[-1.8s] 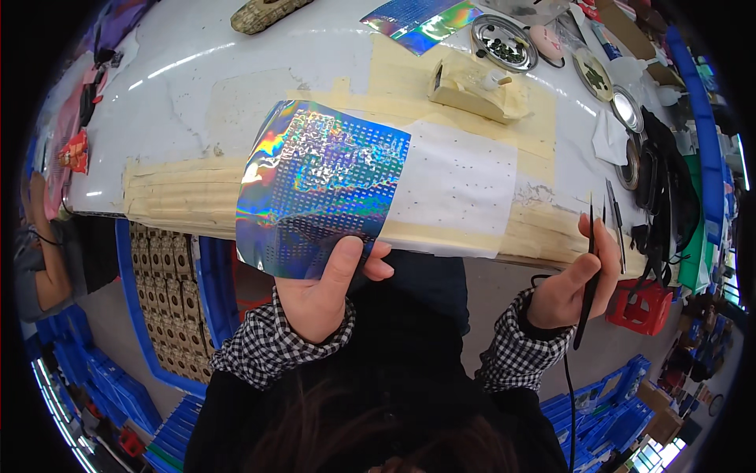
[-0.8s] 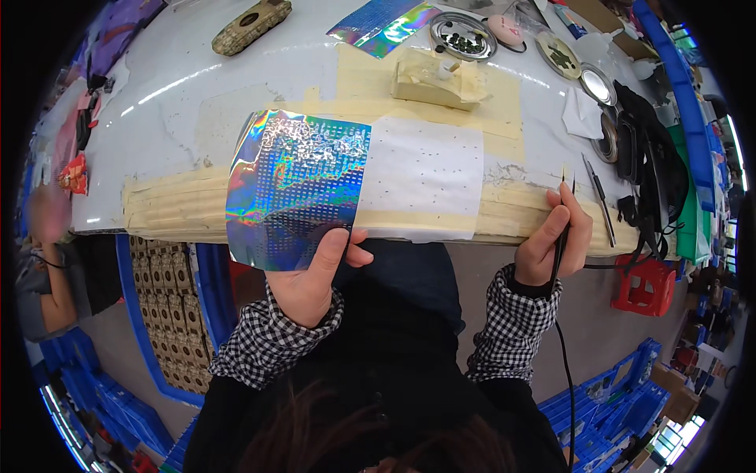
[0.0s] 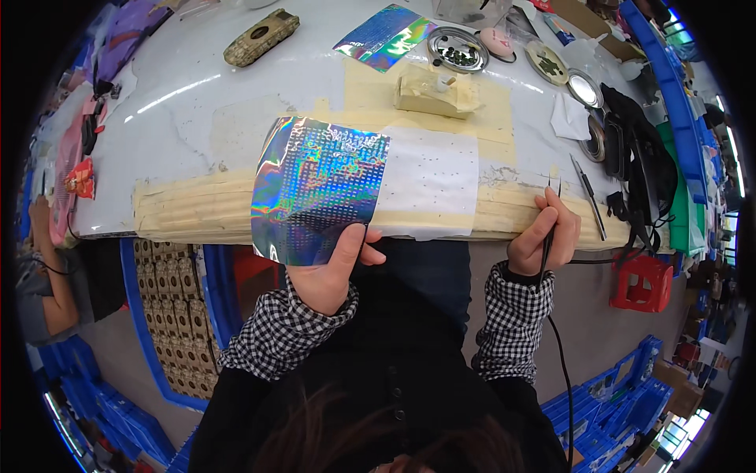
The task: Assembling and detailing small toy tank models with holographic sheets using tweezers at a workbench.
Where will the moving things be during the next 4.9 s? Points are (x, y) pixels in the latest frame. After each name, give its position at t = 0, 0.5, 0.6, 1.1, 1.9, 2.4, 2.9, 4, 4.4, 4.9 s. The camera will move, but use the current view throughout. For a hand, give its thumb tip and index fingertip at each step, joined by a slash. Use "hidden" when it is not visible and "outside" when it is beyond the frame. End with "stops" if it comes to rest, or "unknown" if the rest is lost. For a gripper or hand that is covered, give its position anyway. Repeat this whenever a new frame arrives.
large perforated holographic sticker sheet: (319, 189) (320, 186) (316, 187) (325, 185) (339, 185) stops
black tweezers: (548, 236) (547, 237) (545, 235) (546, 246) (431, 290) (428, 292) (423, 291) (413, 287) stops
left hand: (355, 227)/(345, 199) (354, 224)/(351, 203) (352, 223)/(346, 200) (360, 221)/(362, 200) (371, 227)/(368, 197) (366, 224)/(365, 198) stops
right hand: (551, 206)/(552, 189) (551, 209)/(550, 192) (550, 210)/(549, 191) (544, 228)/(555, 196) (401, 273)/(396, 243) (399, 270)/(391, 243) (396, 266)/(388, 240) (384, 273)/(383, 241) (382, 280)/(386, 240) (381, 280)/(384, 241)

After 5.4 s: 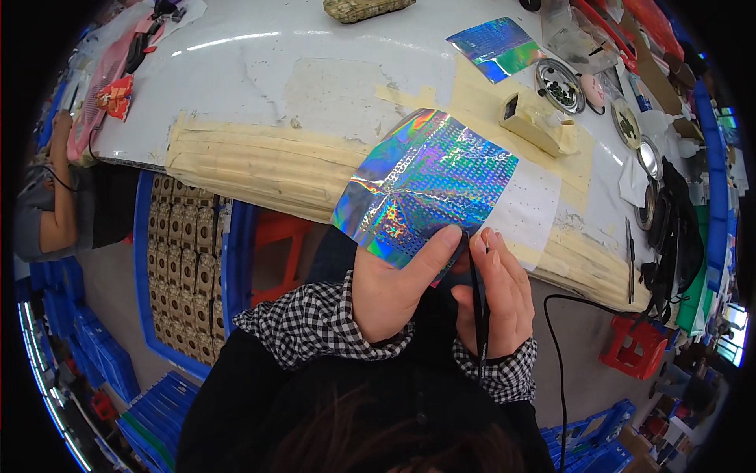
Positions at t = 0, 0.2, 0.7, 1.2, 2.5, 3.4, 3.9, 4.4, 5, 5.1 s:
black tweezers: (480, 305) (478, 311) (479, 312) hidden (529, 305) (499, 319) stops
right hand: (450, 292)/(481, 250) (447, 298)/(473, 261) (445, 294)/(462, 261) unknown

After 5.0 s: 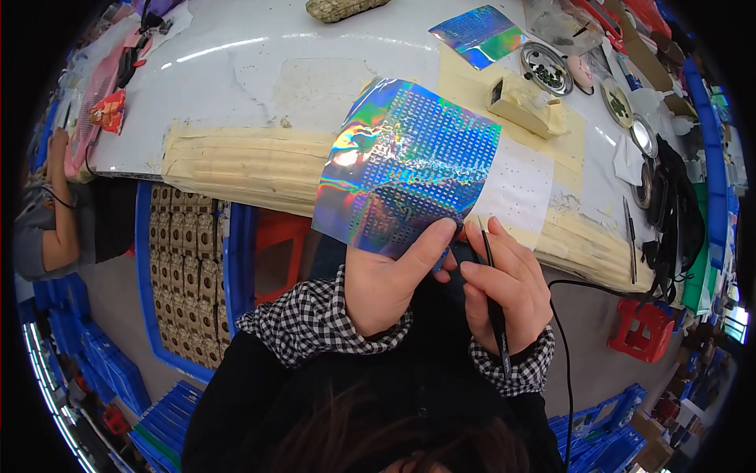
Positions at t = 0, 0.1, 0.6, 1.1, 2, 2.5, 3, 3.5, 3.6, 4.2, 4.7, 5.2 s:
black tweezers: (495, 301) (495, 301) (499, 301) (499, 300) (480, 303) (482, 303) (483, 304) (524, 295) (524, 295) (549, 301) (501, 314) (492, 311)
left hand: (443, 225)/(444, 206) (443, 223)/(446, 207) (442, 221)/(447, 210) (442, 223)/(448, 210) (438, 218)/(441, 206) (436, 219)/(441, 203) (437, 218)/(443, 207) (426, 211)/(429, 197) (426, 210)/(428, 196) (430, 214)/(432, 198) (441, 226)/(448, 206) (446, 231)/(446, 207)

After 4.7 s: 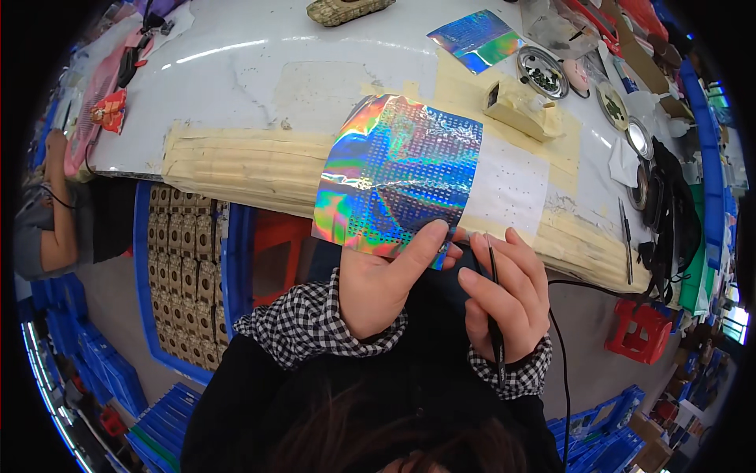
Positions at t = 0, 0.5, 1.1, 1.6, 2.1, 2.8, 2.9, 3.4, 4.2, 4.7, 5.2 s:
large perforated holographic sticker sheet: (397, 176) (401, 182) (402, 181) (401, 181) (401, 182) (384, 178) (385, 178) (384, 180) (388, 183) (384, 184) (382, 180)
black tweezers: (495, 312) (487, 310) (487, 305) (479, 306) (469, 304) (503, 294) (516, 294) (532, 285) (547, 279) (547, 282) (558, 288)
left hand: (435, 227)/(442, 207) (440, 232)/(440, 208) (440, 229)/(440, 203) (438, 226)/(437, 200) (438, 226)/(438, 204) (420, 217)/(427, 198) (419, 215)/(427, 197) (416, 213)/(426, 200) (419, 218)/(427, 201) stops
right hand: (460, 293)/(459, 269) (455, 285)/(454, 263) (456, 283)/(454, 260) (450, 281)/(450, 253) (439, 277)/(447, 244) (482, 264)/(493, 235) (500, 260)/(510, 233) (503, 259)/(520, 226) (518, 265)/(534, 217) (530, 263)/(533, 261) (572, 337)/(556, 228)

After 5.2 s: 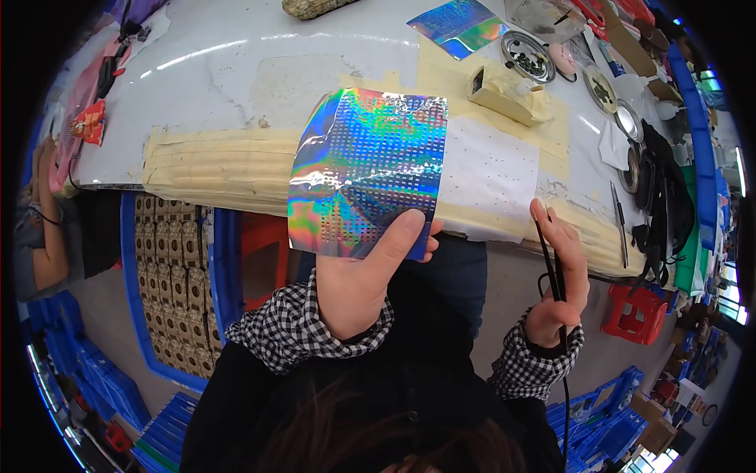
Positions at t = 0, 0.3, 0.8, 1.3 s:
black tweezers: (556, 278) (552, 270) (535, 273) (537, 273)
right hand: (574, 328)/(551, 216) (528, 248)/(548, 220) (514, 249)/(525, 228) (513, 248)/(524, 227)

